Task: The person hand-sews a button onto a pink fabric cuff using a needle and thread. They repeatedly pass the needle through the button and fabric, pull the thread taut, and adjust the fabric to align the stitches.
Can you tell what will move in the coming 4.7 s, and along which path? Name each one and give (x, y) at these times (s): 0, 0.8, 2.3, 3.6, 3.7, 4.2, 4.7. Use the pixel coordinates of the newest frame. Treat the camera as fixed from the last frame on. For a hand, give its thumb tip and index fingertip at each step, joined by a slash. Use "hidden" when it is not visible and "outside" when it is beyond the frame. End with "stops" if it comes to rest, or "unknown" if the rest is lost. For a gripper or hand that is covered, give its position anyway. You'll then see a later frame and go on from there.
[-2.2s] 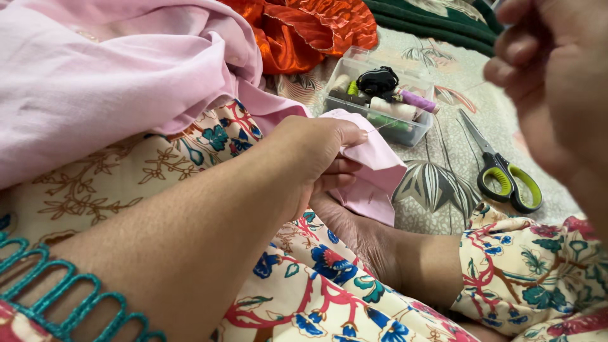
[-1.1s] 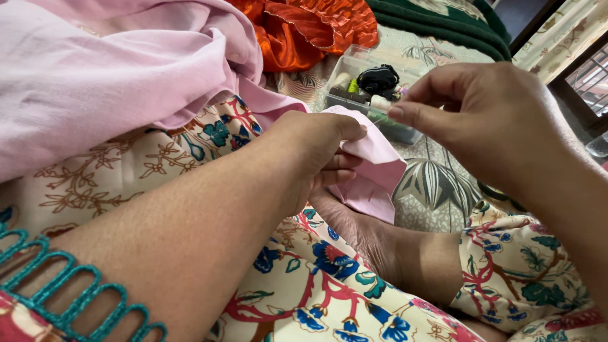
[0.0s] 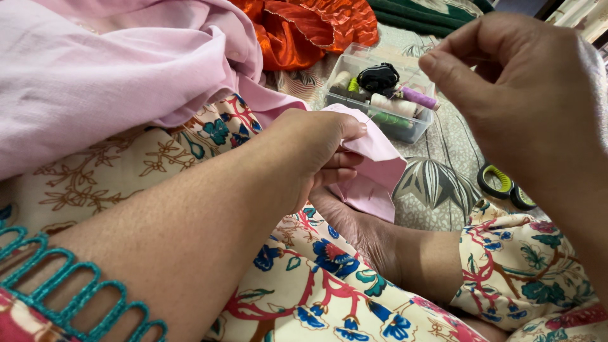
threaded sewing needle: (416, 68) hidden (394, 91) (394, 92) (393, 94) (380, 108) (378, 111)
right hand: (430, 58)/(444, 61) (429, 89)/(439, 94) (409, 87)/(396, 84) (416, 77)/(424, 68) (416, 80)/(421, 74) (394, 99)/(402, 90) (386, 103)/(400, 96)

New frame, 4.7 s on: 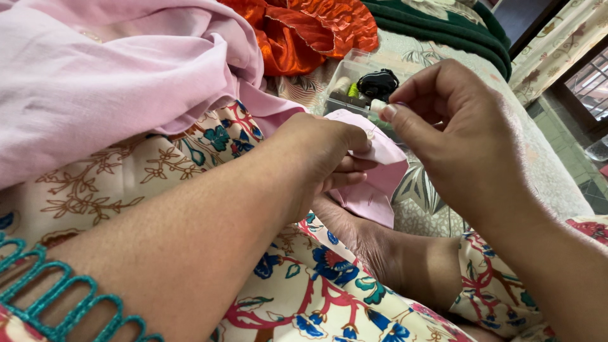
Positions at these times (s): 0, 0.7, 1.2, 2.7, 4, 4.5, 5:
pink shirt cuff: (379, 165) (379, 167) (380, 166) (378, 165) (361, 156) (379, 129) (382, 124)
threaded sewing needle: (379, 121) (375, 127) (375, 127) (373, 125) hidden hidden (359, 100)
left hand: (368, 142)/(372, 145) (369, 141)/(372, 139) (368, 142)/(370, 136) (368, 134)/(371, 134) (350, 95)/(358, 105) (352, 104)/(360, 110) (359, 114)/(364, 118)
right hand: (387, 113)/(401, 106) (380, 115)/(397, 111) (381, 115)/(397, 109) (383, 106)/(389, 109) (398, 123)/(389, 187) (371, 153)/(354, 147) (389, 137)/(370, 131)

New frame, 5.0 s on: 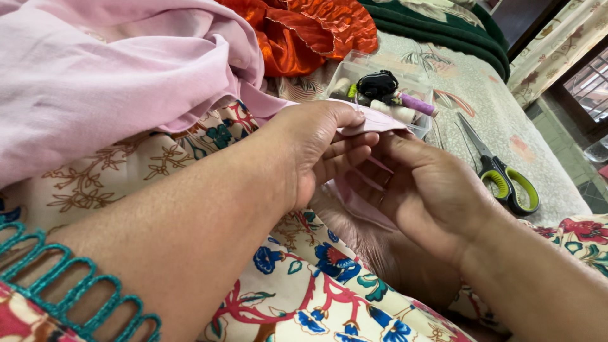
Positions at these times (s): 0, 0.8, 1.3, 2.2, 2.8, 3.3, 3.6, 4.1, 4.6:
pink shirt cuff: (380, 125) (387, 138) (384, 138) (386, 131) (386, 133) (385, 142) (383, 140) stops
threaded sewing needle: (357, 103) (366, 115) (371, 120) (374, 118) (375, 116) (374, 128) hidden hidden hidden
left hand: (358, 116)/(362, 119) (367, 130)/(373, 134) (375, 98)/(372, 129) (377, 108)/(372, 131) (362, 126)/(367, 133) (363, 126)/(369, 136) (357, 124)/(365, 133) stops
right hand: (388, 139)/(368, 133) (373, 154)/(363, 144) (365, 153)/(349, 148) (368, 145)/(358, 136) (380, 143)/(368, 135) (370, 152)/(358, 139) (367, 155)/(355, 141) (380, 150)/(358, 142) (373, 150)/(362, 135)

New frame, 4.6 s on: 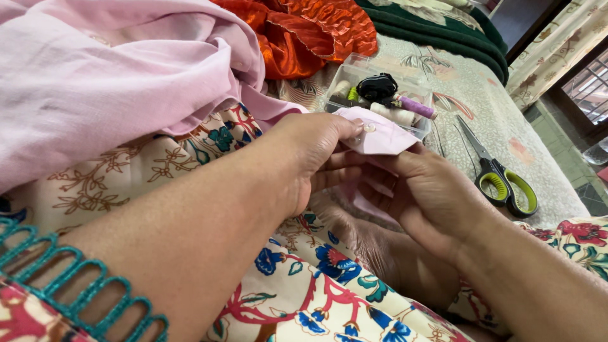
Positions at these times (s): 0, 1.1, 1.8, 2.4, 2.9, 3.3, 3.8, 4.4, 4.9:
pink shirt cuff: (382, 139) (375, 151) stops
threaded sewing needle: hidden hidden hidden (473, 108) (467, 102) (471, 112) (469, 123) (489, 139) (507, 141)
left hand: (356, 125)/(365, 133) (355, 114)/(359, 123) (349, 112)/(357, 122) (352, 109)/(357, 123) (350, 112)/(358, 121) (349, 111)/(358, 119) stops
right hand: (374, 151)/(363, 136) (414, 149)/(398, 151) (456, 137)/(455, 135) (468, 107)/(452, 119) (457, 110)/(451, 121) (457, 117)/(453, 129) (459, 131)/(447, 143) (478, 139)/(471, 144) (501, 145)/(496, 149)

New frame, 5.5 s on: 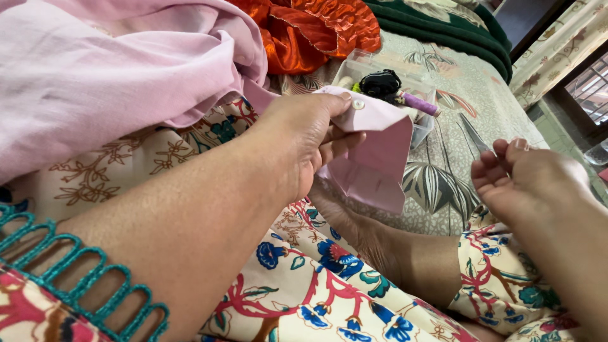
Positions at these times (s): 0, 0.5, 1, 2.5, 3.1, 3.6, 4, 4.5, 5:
pink shirt cuff: (375, 144) (372, 145) (374, 151) (372, 153) (360, 150) (369, 137) (366, 146) (370, 153) (371, 150)
threaded sewing needle: (527, 146) hidden hidden hidden hidden hidden hidden hidden (389, 113)
left hand: (347, 93)/(354, 107) (341, 95)/(348, 107) (356, 107)/(358, 106) (364, 99)/(363, 106) (349, 93)/(353, 97) (362, 111)/(364, 113) (321, 123)/(316, 92) (360, 113)/(370, 95) (361, 102)/(368, 120)
right hand: (520, 143)/(512, 146) (502, 98)/(491, 106) (417, 105)/(409, 113) (405, 116)/(399, 127) (384, 135)/(378, 146) (375, 151)/(361, 145) (390, 145)/(385, 144) (391, 136)/(383, 125) (396, 129)/(392, 130)

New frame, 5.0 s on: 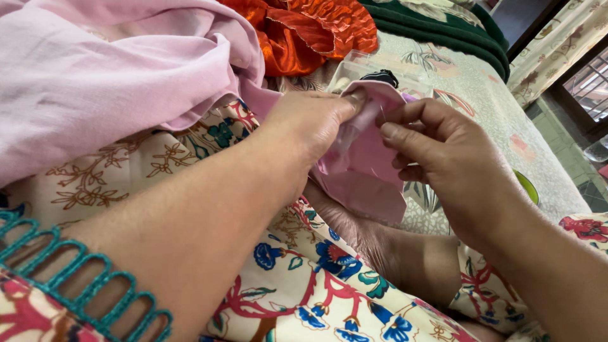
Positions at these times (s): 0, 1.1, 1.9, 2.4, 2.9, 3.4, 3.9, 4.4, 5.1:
pink shirt cuff: (366, 150) (370, 150) (371, 149) (372, 148) (368, 153) (375, 176) (394, 155) (430, 115) hidden
threaded sewing needle: (382, 113) (397, 106) (394, 104) (384, 110) (396, 98) (423, 112) (472, 64) outside hidden
left hand: (355, 103)/(362, 120) (382, 94)/(358, 127) (364, 101)/(357, 128) (362, 96)/(363, 122) (372, 94)/(369, 123) (376, 93)/(342, 115) unknown
right hand: (389, 129)/(386, 130) (405, 114)/(404, 116) (399, 112)/(400, 114) (394, 116)/(395, 113) (400, 110)/(388, 116) (432, 128)/(416, 138) (461, 93)/(441, 101) (551, 6)/(520, 16) outside/(593, 14)

